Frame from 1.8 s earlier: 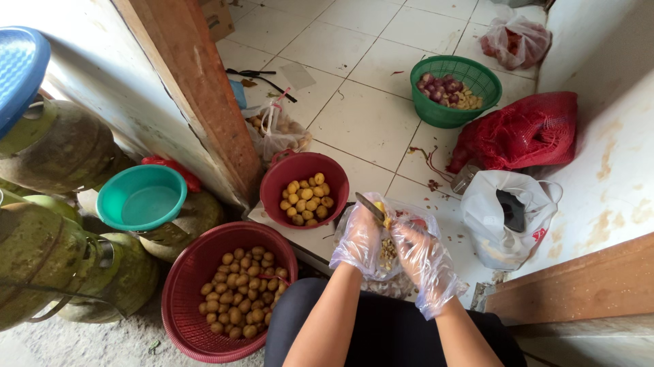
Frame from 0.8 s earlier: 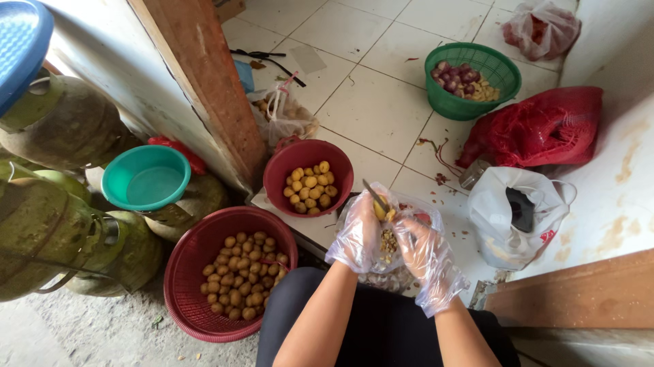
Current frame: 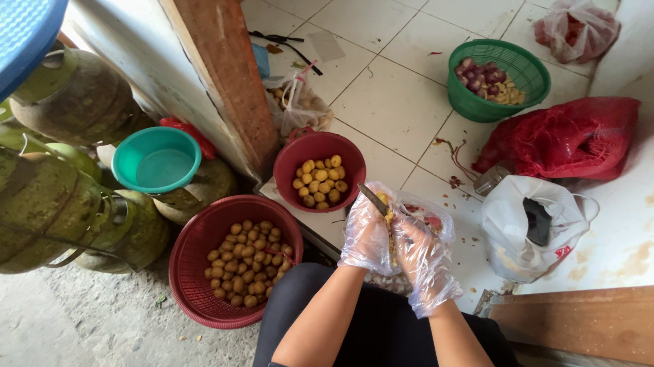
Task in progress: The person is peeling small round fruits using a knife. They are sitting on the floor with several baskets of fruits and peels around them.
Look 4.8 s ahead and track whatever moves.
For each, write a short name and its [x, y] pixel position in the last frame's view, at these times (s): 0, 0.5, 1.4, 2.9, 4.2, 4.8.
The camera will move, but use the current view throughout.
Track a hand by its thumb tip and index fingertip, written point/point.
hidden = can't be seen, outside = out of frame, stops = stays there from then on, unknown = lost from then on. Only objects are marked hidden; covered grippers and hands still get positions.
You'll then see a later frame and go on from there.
small paring knife: [376, 202] [387, 191] [400, 190] [394, 192] [382, 193] [388, 188]
small round yellow potato: [381, 201] [391, 206] [399, 203] [388, 196] stops
left hand: [386, 197]/[388, 204] [384, 194]/[398, 201] [390, 193]/[402, 196] [371, 179]/[394, 188] [376, 189]/[390, 193] [379, 187]/[388, 179]
right hand: [398, 234]/[395, 214] [403, 217]/[403, 213] [414, 223]/[415, 222] [409, 224]/[406, 215] [402, 225]/[402, 211] [406, 219]/[407, 213]

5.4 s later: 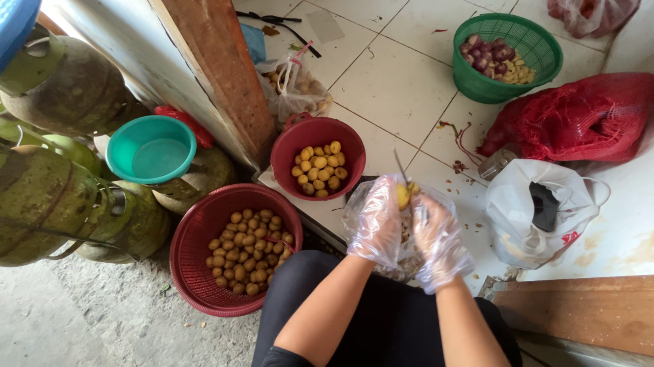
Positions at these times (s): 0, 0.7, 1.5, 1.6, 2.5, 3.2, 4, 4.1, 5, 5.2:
small paring knife: [403, 172] [403, 172] [379, 185] [379, 184] [380, 185] [386, 183] [372, 179] [382, 191] [384, 168] [370, 181]
small round yellow potato: [403, 195] [396, 190] [385, 184] [385, 184] [386, 185] [391, 182] [330, 188] [319, 185] [336, 181] [347, 185]
left hand: [393, 182]/[402, 185] [382, 176]/[398, 180] [385, 176]/[391, 182] [383, 178]/[390, 184] [373, 177]/[386, 185] [374, 174]/[394, 179] [317, 171]/[332, 177] [307, 169]/[320, 174] [327, 167]/[337, 170] [331, 172]/[352, 176]
right hand: [414, 202]/[416, 196] [418, 202]/[413, 201] [404, 218]/[401, 193] [399, 214]/[398, 189] [400, 217]/[402, 209] [406, 215]/[407, 215] [397, 210]/[389, 191] [401, 210]/[394, 194] [402, 195]/[401, 190] [381, 199]/[380, 180]

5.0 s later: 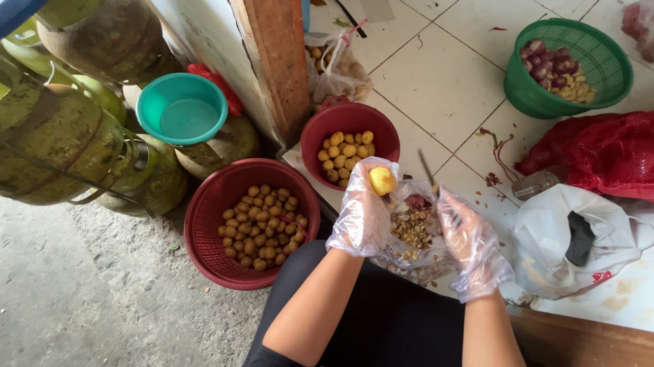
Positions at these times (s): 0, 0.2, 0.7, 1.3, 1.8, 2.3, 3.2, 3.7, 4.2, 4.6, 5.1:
small paring knife: [427, 171] [415, 185] [383, 187] [404, 183] [410, 191] [438, 181] [418, 191] [448, 174] [419, 188] [447, 175] [442, 179]
small round yellow potato: [382, 180] [391, 187] [389, 184] [407, 193] [412, 186] [431, 197] [417, 187] [436, 201] [423, 188] [439, 204] [440, 205]
left hand: [375, 164]/[385, 170] [377, 170]/[398, 178] [400, 187]/[401, 178] [397, 178]/[414, 182] [409, 184]/[414, 178] [420, 179]/[439, 191] [413, 182]/[416, 176] [420, 176]/[438, 193] [407, 174]/[422, 175] [425, 180]/[442, 192] [427, 180]/[442, 194]
right hand: [442, 204]/[440, 197] [425, 207]/[426, 186] [412, 225]/[403, 194] [424, 218]/[420, 202] [429, 226]/[426, 205] [450, 219]/[448, 206] [438, 230]/[436, 201] [458, 201]/[458, 185] [440, 226]/[439, 199] [456, 212]/[455, 199] [455, 218]/[455, 200]

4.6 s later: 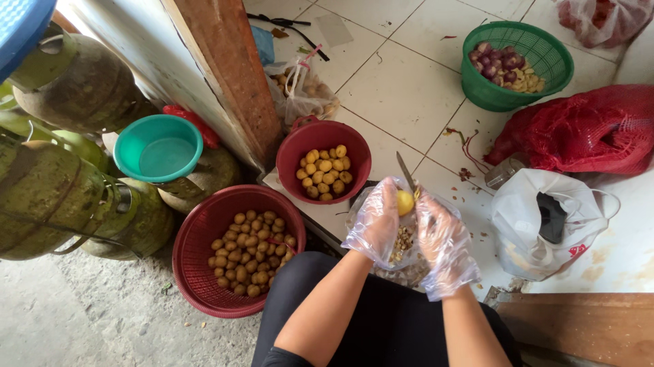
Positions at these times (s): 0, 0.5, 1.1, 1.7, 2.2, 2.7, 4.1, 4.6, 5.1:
small paring knife: [406, 173] [403, 179] [407, 179] [380, 191] [388, 181] [382, 190] [397, 183] [413, 176] [412, 174]
small round yellow potato: [404, 202] [405, 202] [406, 191] [389, 186] [392, 190] [389, 186] [394, 187] [386, 188] [406, 187]
left hand: [386, 181]/[406, 190] [389, 181]/[406, 192] [391, 176]/[414, 189] [394, 178]/[402, 187] [377, 178]/[398, 196] [383, 172]/[395, 182] [385, 175]/[401, 177] [369, 173]/[393, 179] [392, 180]/[415, 187]
right hand: [418, 206]/[417, 195] [419, 213]/[418, 196] [420, 209]/[423, 200] [404, 220]/[398, 188] [408, 210]/[405, 188] [406, 217]/[400, 195] [410, 216]/[415, 209] [421, 207]/[419, 214] [421, 207]/[419, 213]

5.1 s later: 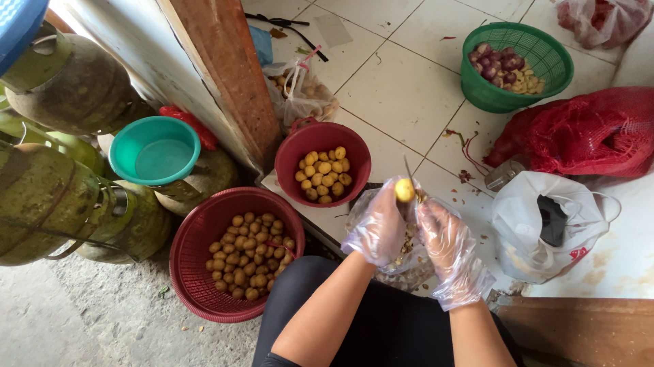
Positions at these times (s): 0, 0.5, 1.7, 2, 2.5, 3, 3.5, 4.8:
small paring knife: [411, 176] [376, 194] [400, 180] [395, 186] [376, 193] [395, 177] [387, 185] [378, 189]
small round yellow potato: [405, 190] [383, 189] [395, 190] [398, 192] [390, 188] [399, 198] [394, 191] [388, 187]
left hand: [391, 183]/[414, 190] [379, 181]/[392, 186] [386, 181]/[397, 176] [397, 185]/[397, 182] [382, 181]/[400, 187] [386, 186]/[406, 195] [390, 179]/[404, 194] [380, 186]/[391, 181]
right hand: [420, 210]/[418, 216] [402, 224]/[395, 198] [410, 210]/[413, 198] [409, 216]/[411, 191] [405, 223]/[396, 192] [411, 207]/[410, 183] [407, 212]/[407, 197] [403, 218]/[395, 191]

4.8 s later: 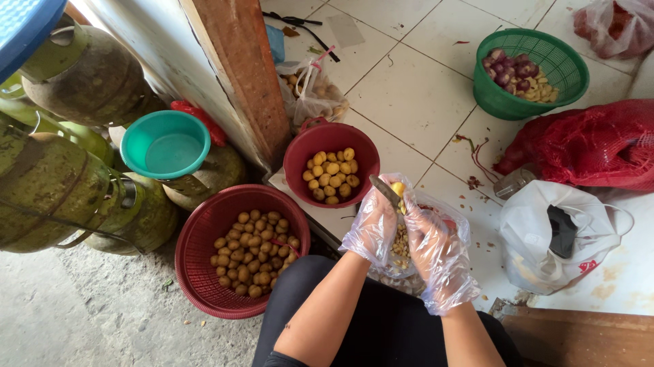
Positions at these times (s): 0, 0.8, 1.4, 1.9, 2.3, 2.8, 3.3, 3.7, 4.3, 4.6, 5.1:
small paring knife: [386, 192] [394, 190] [395, 183] [392, 191] [409, 178] [390, 191] [395, 190] [384, 191] [411, 173] [387, 189] [383, 191]
small round yellow potato: [396, 190] [402, 190] [399, 196] [401, 190] [406, 202] [394, 194] [394, 193] [395, 188] [407, 202] [393, 186] [394, 187]
left hand: [388, 188]/[399, 183] [402, 193]/[407, 185] [396, 191]/[410, 196] [407, 193]/[407, 184] [387, 191]/[404, 192] [389, 187]/[396, 190] [404, 190]/[402, 180] [391, 185]/[398, 181] [393, 191]/[410, 195] [387, 179]/[401, 181] [395, 189]/[398, 182]
right hand: [410, 222]/[404, 195] [412, 221]/[413, 201] [419, 224]/[417, 199] [411, 221]/[412, 204] [422, 209]/[420, 202] [405, 222]/[408, 205] [412, 224]/[412, 205] [408, 223]/[403, 198] [421, 205]/[421, 185] [411, 224]/[409, 203] [408, 222]/[404, 195]

